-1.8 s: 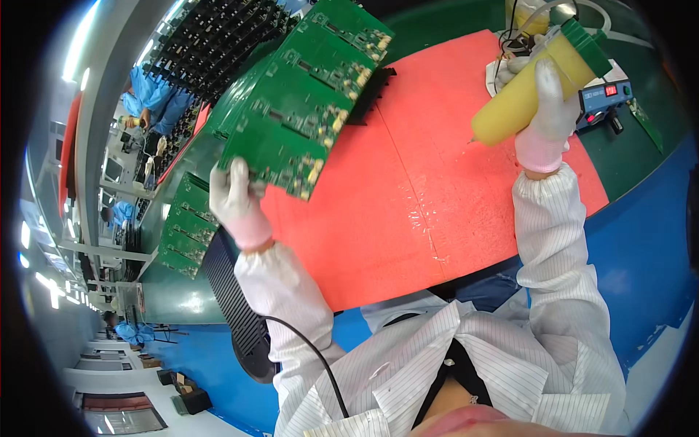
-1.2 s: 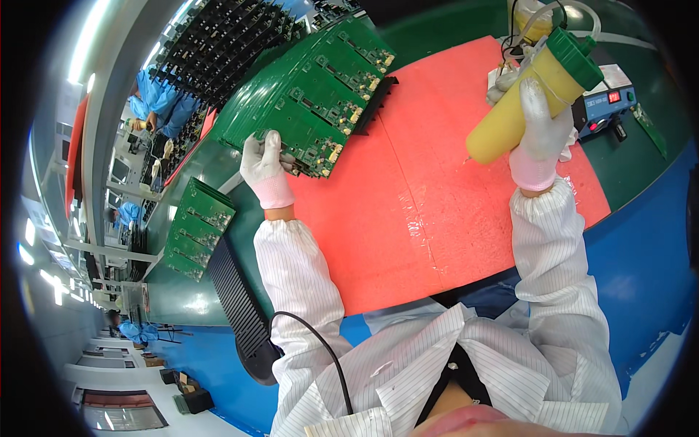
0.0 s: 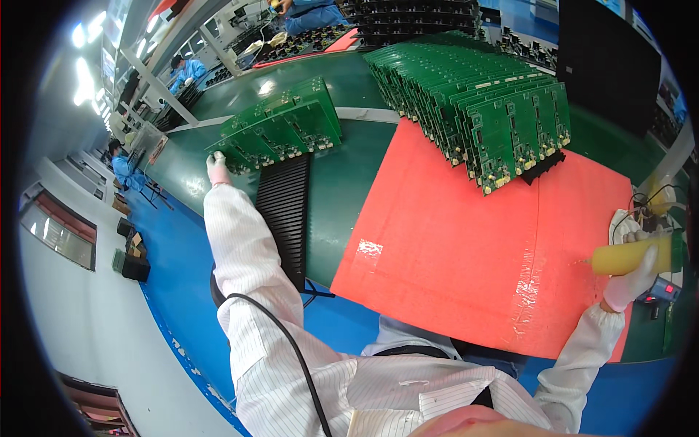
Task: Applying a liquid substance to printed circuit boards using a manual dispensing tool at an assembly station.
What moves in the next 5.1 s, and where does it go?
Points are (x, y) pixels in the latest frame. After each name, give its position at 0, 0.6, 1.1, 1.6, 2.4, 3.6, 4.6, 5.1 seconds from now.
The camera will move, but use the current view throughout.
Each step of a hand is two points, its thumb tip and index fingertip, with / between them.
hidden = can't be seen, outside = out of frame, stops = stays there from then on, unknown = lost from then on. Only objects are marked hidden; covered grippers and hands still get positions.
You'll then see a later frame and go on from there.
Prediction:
yellow glue dispenser bottle with green cap: (633, 256) (653, 265) (642, 277) (577, 259) (576, 258) (585, 255) (595, 255) (610, 258)
green circuit board panel: (277, 134) (376, 175) (561, 253) (543, 251) (535, 250) (527, 249) stops
left hand: (219, 150)/(217, 152) (227, 183)/(232, 176) (504, 231)/(496, 220) (507, 239)/(503, 223) (503, 233)/(499, 217) (491, 225)/(486, 213) (480, 223)/(474, 204) (460, 215)/(457, 203)
right hand: (652, 247)/(653, 227) (682, 259)/(666, 230) (680, 281)/(667, 239) (607, 256)/(584, 224) (616, 256)/(588, 223) (619, 249)/(599, 217) (626, 249)/(602, 218) (647, 248)/(627, 222)

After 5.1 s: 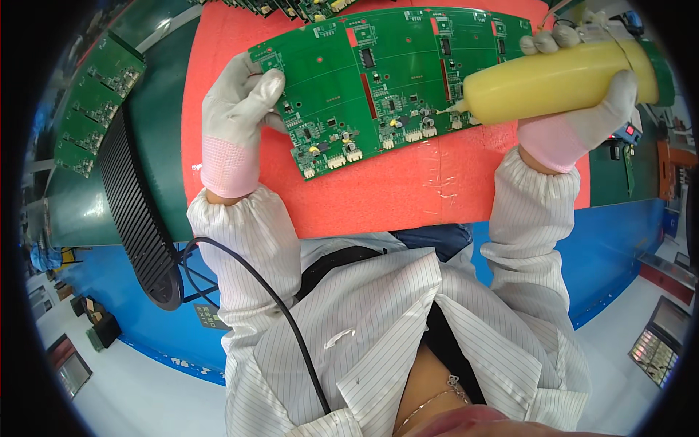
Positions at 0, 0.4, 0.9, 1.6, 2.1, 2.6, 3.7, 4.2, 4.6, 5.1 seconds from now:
yellow glue dispenser bottle with green cap: (565, 80) (547, 74) (550, 73) (565, 76) (563, 73) (584, 86) (578, 81) (592, 90) (591, 84) (603, 99)
green circuit board panel: (402, 79) (400, 78) (399, 77) (388, 75) (382, 75) (373, 78) (372, 71) (365, 74) (357, 71) (358, 72)
right hand: (628, 76)/(580, 32) (605, 63)/(558, 31) (606, 63)/(563, 32) (620, 73)/(576, 34) (616, 70)/(567, 31) (631, 83)/(597, 48) (627, 79)/(590, 44) (635, 88)/(604, 58) (646, 87)/(600, 54) (643, 103)/(620, 72)

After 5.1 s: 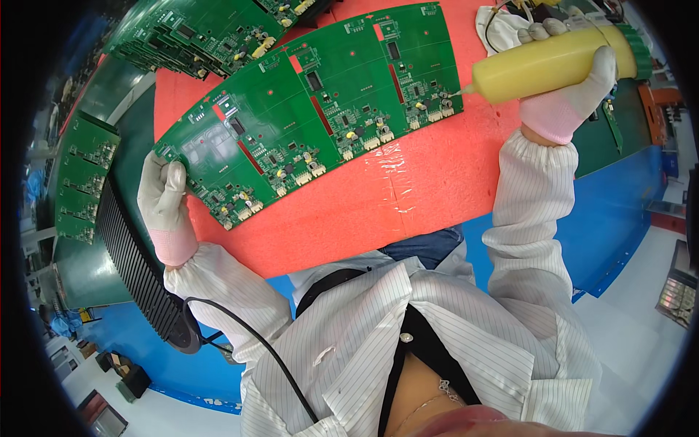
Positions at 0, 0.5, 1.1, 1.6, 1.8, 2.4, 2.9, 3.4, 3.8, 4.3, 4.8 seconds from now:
yellow glue dispenser bottle with green cap: (557, 62) (550, 59) (550, 59) (497, 86) (388, 138) (396, 126) (449, 116) (444, 126) (452, 121) (468, 116) (473, 117)
green circuit board panel: (299, 107) (301, 106) (300, 107) (361, 100) (350, 103) (350, 104) (351, 105) (350, 105) (350, 106) (351, 105) (355, 103)
left hand: (176, 161)/(177, 147) (176, 160)/(176, 143) (177, 160)/(179, 146) (277, 119)/(265, 98) (272, 122)/(262, 99) unknown
right hand: (603, 52)/(569, 25) (589, 43)/(559, 24) (590, 45)/(561, 24) (622, 95)/outside (519, 122)/(354, 35) (439, 106)/(363, 36) (538, 109)/(439, 29) (534, 131)/(430, 47) (531, 135)/(442, 39) (531, 94)/(460, 48) (539, 126)/(470, 52)

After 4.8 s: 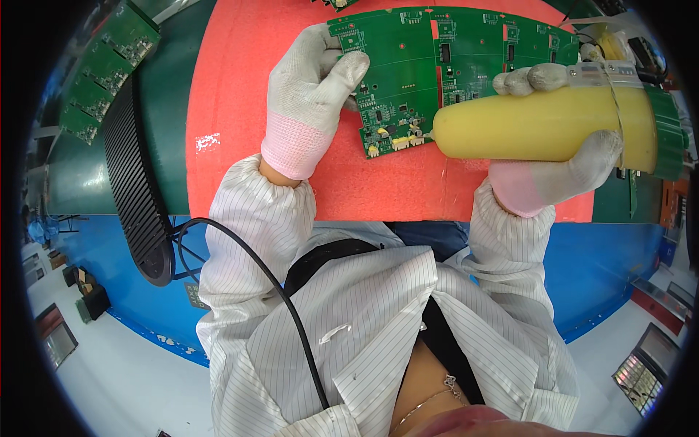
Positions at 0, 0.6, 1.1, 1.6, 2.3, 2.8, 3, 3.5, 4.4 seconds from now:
yellow glue dispenser bottle with green cap: (560, 126) (569, 131) (581, 142) (583, 146) (584, 150) (586, 152) (594, 154) (590, 155) (598, 161)
left hand: (365, 52)/(353, 37) (368, 52)/(353, 36) (367, 54)/(351, 38) (364, 55)/(348, 38) (345, 55)/(330, 36) (343, 56)/(328, 37) (345, 54)/(331, 36) (350, 54)/(329, 40) (335, 54)/(318, 41)
right hand: (608, 153)/(575, 75) (629, 149)/(593, 82) (628, 165)/(615, 100) (636, 174)/(618, 108) (627, 170)/(615, 110) (625, 171)/(619, 117) (632, 183)/(629, 119) (624, 169)/(620, 123) (638, 176)/(629, 123)

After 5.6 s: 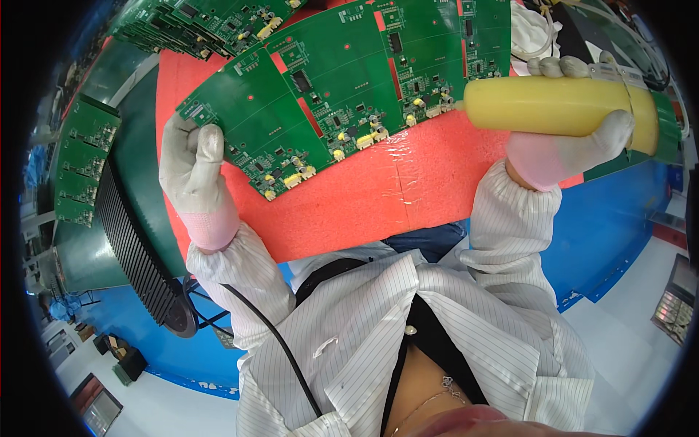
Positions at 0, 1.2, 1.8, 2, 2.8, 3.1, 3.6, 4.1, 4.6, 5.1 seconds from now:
yellow glue dispenser bottle with green cap: (573, 109) (568, 105) (573, 105) (575, 106) (577, 97) (573, 97) (588, 103) (581, 97) (585, 98) (588, 99)
green circuit board panel: (341, 87) (331, 87) (330, 85) (331, 85) (319, 89) (315, 90) (309, 90) stops
left hand: (213, 123)/(207, 106) (201, 130)/(199, 111) stops
right hand: (627, 119)/(605, 59) (615, 109)/(594, 55) (622, 108)/(599, 60) (620, 109)/(599, 64) (611, 96)/(578, 63) (594, 87)/(571, 62) (622, 102)/(600, 64) (599, 80)/(583, 57) (624, 97)/(598, 62) (620, 98)/(595, 69)

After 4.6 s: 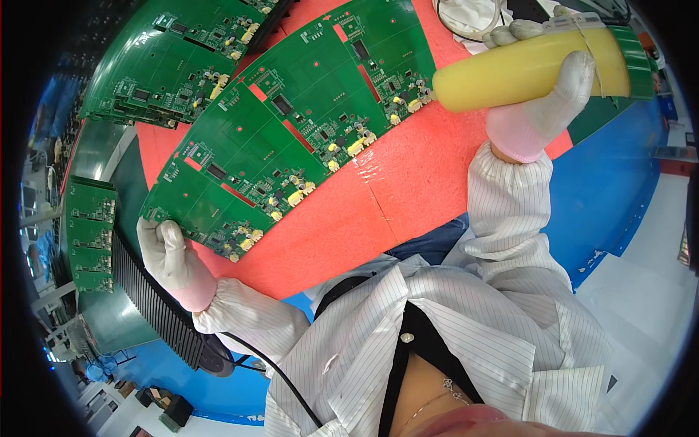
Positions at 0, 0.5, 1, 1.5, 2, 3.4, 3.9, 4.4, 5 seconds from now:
yellow glue dispenser bottle with green cap: (541, 69) (545, 68) (550, 68) (549, 65) (558, 32) (547, 37) (522, 36) (512, 29) (531, 29)
green circuit board panel: (277, 128) (279, 127) (280, 124) (281, 118) (235, 105) (219, 27) (239, 11) stops
green circuit board panel: (92, 235) (92, 235) (92, 235) (92, 235) (92, 235) (92, 235) (92, 235) (101, 223) (114, 257)
left hand: (169, 223)/(161, 199) (167, 221)/(164, 200) (167, 222)/(167, 200) (166, 220)/(166, 199) (127, 219)/(137, 216) (138, 76)/(145, 95) (87, 184)/(87, 187) (90, 281)/(95, 289) (87, 363)/(86, 352)
right hand: (581, 56)/(547, 25) (578, 57)/(545, 34) (585, 62)/(554, 33) (582, 51)/(556, 30) (589, 15)/outside (564, 21)/outside (550, 18)/outside (540, 7)/outside (568, 4)/outside

